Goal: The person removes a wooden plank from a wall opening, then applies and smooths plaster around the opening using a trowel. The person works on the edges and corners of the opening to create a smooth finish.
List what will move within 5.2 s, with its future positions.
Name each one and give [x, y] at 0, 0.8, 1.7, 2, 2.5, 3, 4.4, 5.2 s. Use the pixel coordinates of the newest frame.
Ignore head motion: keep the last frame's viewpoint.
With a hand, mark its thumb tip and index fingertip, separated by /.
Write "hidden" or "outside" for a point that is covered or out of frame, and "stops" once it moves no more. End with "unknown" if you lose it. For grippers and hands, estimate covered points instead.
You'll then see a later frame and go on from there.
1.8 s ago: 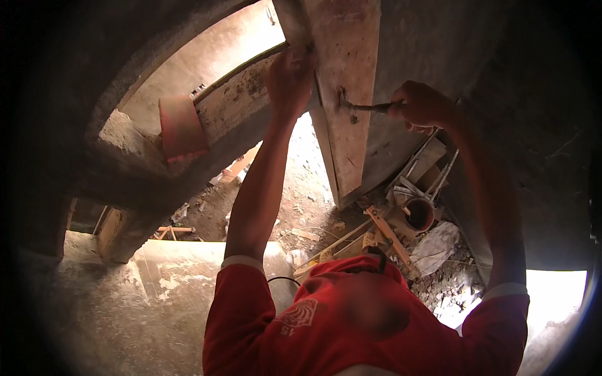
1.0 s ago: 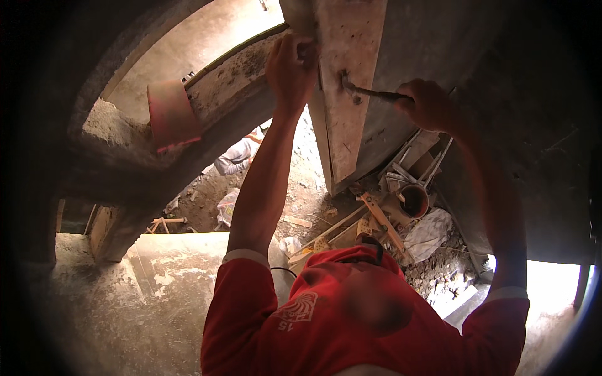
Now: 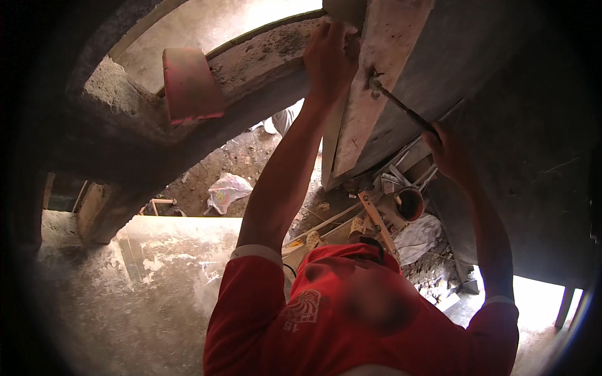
claw hammer: [403, 107] [398, 112] [406, 113] [405, 114] [372, 167] [364, 164] [450, 104] outside
left hand: [357, 42]/[349, 34] [354, 48]/[346, 37] [357, 81]/[347, 75] [356, 77]/[348, 76] [356, 75]/[350, 79] [346, 77]/[337, 74] [359, 78]/[350, 85] [362, 78]/[355, 85]
right hand: [425, 136]/[430, 125] [417, 146]/[420, 139] [432, 139]/[435, 133] [431, 140]/[434, 132] [378, 175]/[383, 173] [371, 174]/[375, 170] [473, 125]/[470, 121] unknown

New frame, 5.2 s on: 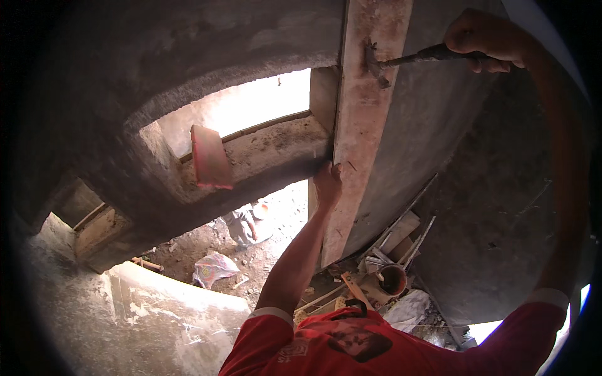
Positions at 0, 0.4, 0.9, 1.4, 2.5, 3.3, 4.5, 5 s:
claw hammer: [414, 58] [415, 66] [416, 63] [418, 69] [422, 111] [398, 237] [331, 301] [314, 308]
long wooden plank: [365, 122] [365, 122] [361, 124] [362, 130] [366, 138] [368, 193] [290, 265] [209, 298]
left hand: [339, 165]/[333, 170] [338, 161]/[332, 164] [338, 164]/[331, 171] [341, 165]/[331, 174] [340, 174]/[333, 177] [338, 245]/[336, 208] [281, 292]/[268, 281] [197, 313]/[193, 310]
right hand: [457, 51]/[459, 59] [460, 65]/[461, 70] [462, 71]/[464, 62] [461, 88]/[467, 76] [450, 131]/[455, 119] [433, 257]/[432, 243] [360, 310]/[356, 298] [326, 317]/[330, 312]

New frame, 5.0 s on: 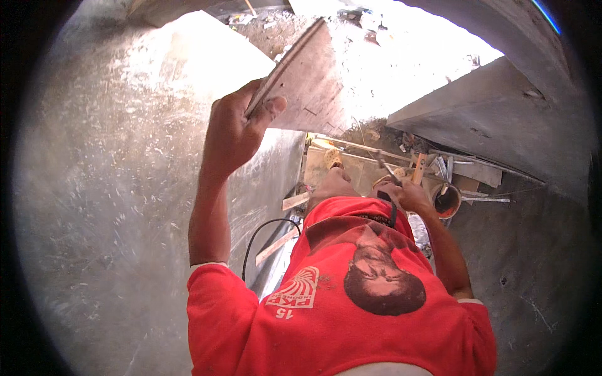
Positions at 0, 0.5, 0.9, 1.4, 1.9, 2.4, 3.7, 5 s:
claw hammer: [390, 172] [428, 223] [430, 198] [433, 132] [386, 134] [381, 114] [394, 160] outside
long wooden plank: [306, 89] [270, 98] [251, 121] [251, 177] [265, 202] [275, 205] [275, 205] hidden
left hand: [281, 102]/[274, 95] [245, 106]/[243, 102] [228, 142]/[226, 136] [232, 196]/[228, 192] [252, 217]/[250, 215] [275, 217]/[273, 214] [317, 188]/[315, 182] [293, 75]/[297, 73]
right hand: [395, 191]/[400, 188] [426, 225]/[427, 228] [431, 201]/[432, 207] [437, 138]/[441, 143] [393, 138]/[399, 138] [395, 119]/[398, 117] [392, 173]/[400, 171] [300, 16]/outside

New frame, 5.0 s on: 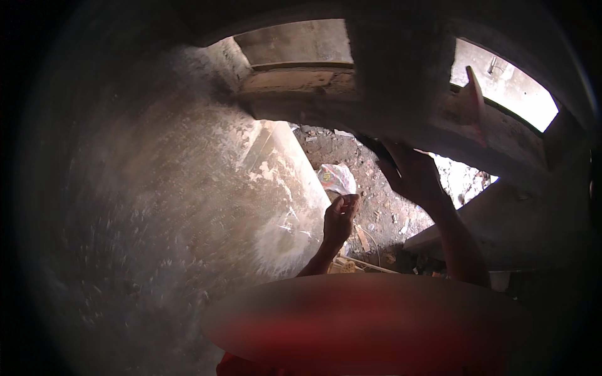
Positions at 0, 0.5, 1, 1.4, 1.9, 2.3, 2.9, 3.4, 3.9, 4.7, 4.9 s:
claw hammer: [373, 147] [280, 80] [301, 81] [301, 81] [301, 81] [301, 81] [301, 81] hidden hidden hidden hidden
red plastering float: [473, 103] [473, 103] [473, 103] [484, 102] [460, 89] stops
left hand: [355, 201]/[357, 199] [322, 204]/[326, 203] [343, 192]/[346, 192] [365, 198]/[368, 198] [371, 202]/[373, 200] [421, 210]/[425, 206] [555, 165]/[554, 134] [556, 132]/[536, 93] [483, 252]/[488, 242] [395, 281]/[392, 277] [393, 281]/[390, 277]
right hand: [380, 163]/[381, 140] [299, 88]/[303, 81] [450, 104]/[471, 97] [486, 121]/[495, 116] [445, 105]/[466, 97] [467, 149]/[494, 141] [411, 324]/[412, 325] [432, 327]/[427, 327] [406, 328]/[402, 331] [398, 315]/[396, 315] [396, 315]/[394, 318]

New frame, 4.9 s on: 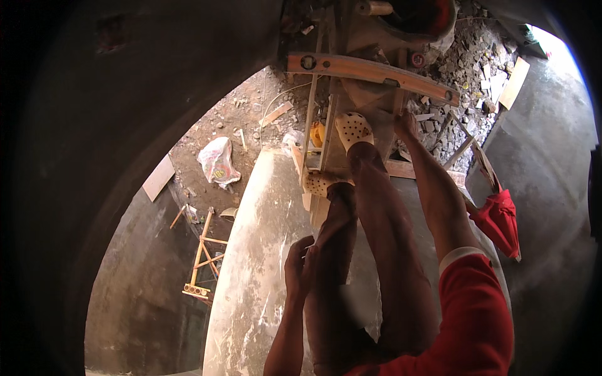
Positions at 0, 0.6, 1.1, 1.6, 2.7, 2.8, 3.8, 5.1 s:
wooden hand trowel: [395, 105] [390, 115] [396, 156] [393, 182] [373, 279] [421, 262] [448, 275] [450, 270]
orange spirit level: [373, 73] [373, 73] [373, 73] [373, 73] [373, 73] [373, 73] [385, 81] [382, 78]
orange mortar bucket with trowel: [416, 16] [416, 16] [416, 16] [416, 16] [416, 16] [416, 16] [416, 16] [433, 4]
left hand: [314, 247]/[308, 237] [338, 197]/[331, 187] [356, 204]/[349, 195] [366, 222]/[353, 204] [183, 353]/[120, 336] [116, 330]/[70, 323] [414, 99]/[400, 72] outside
right hand: [395, 116]/[399, 112] [389, 125]/[399, 119] [387, 150]/[397, 154] [391, 176]/[396, 179] [401, 242]/[413, 231] [426, 229]/[440, 220] [427, 259]/[425, 258] [429, 269]/[424, 269]

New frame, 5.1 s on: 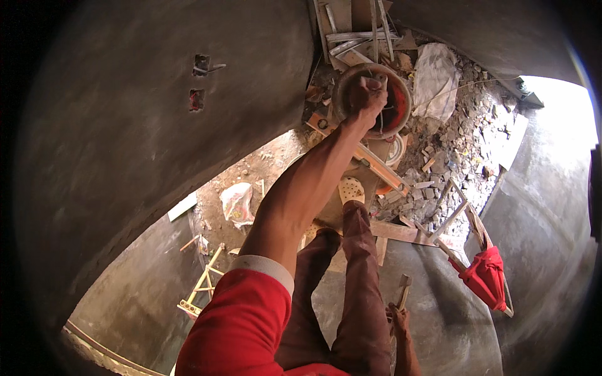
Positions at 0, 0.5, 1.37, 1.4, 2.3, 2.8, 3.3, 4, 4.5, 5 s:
wooden hand trowel: [402, 299] [418, 277] [427, 232] [428, 231] [246, 190] [254, 189] [250, 166] [165, 207] [142, 188] [126, 238]
orange mortar bucket with trowel: [373, 102] [320, 179] [291, 295] [293, 295] [312, 278] [254, 296] hidden hidden hidden hidden
left hand: [383, 92]/[376, 85] [318, 211]/[312, 207] [281, 310]/[282, 311] [284, 311]/[285, 312] [314, 297]/[315, 299] [204, 214]/[193, 216] [165, 190]/[147, 208] [133, 210]/[132, 215] [134, 206]/[133, 211] [116, 349]/[116, 354]
right hand: [392, 304]/[390, 306] [406, 289]/[408, 294] [416, 233]/[423, 235] [417, 233]/[423, 233] [251, 213]/[260, 208] [257, 205]/[270, 207] [249, 181]/[258, 181] [178, 220]/[177, 200] [161, 204]/[166, 187] [133, 255]/[139, 236]

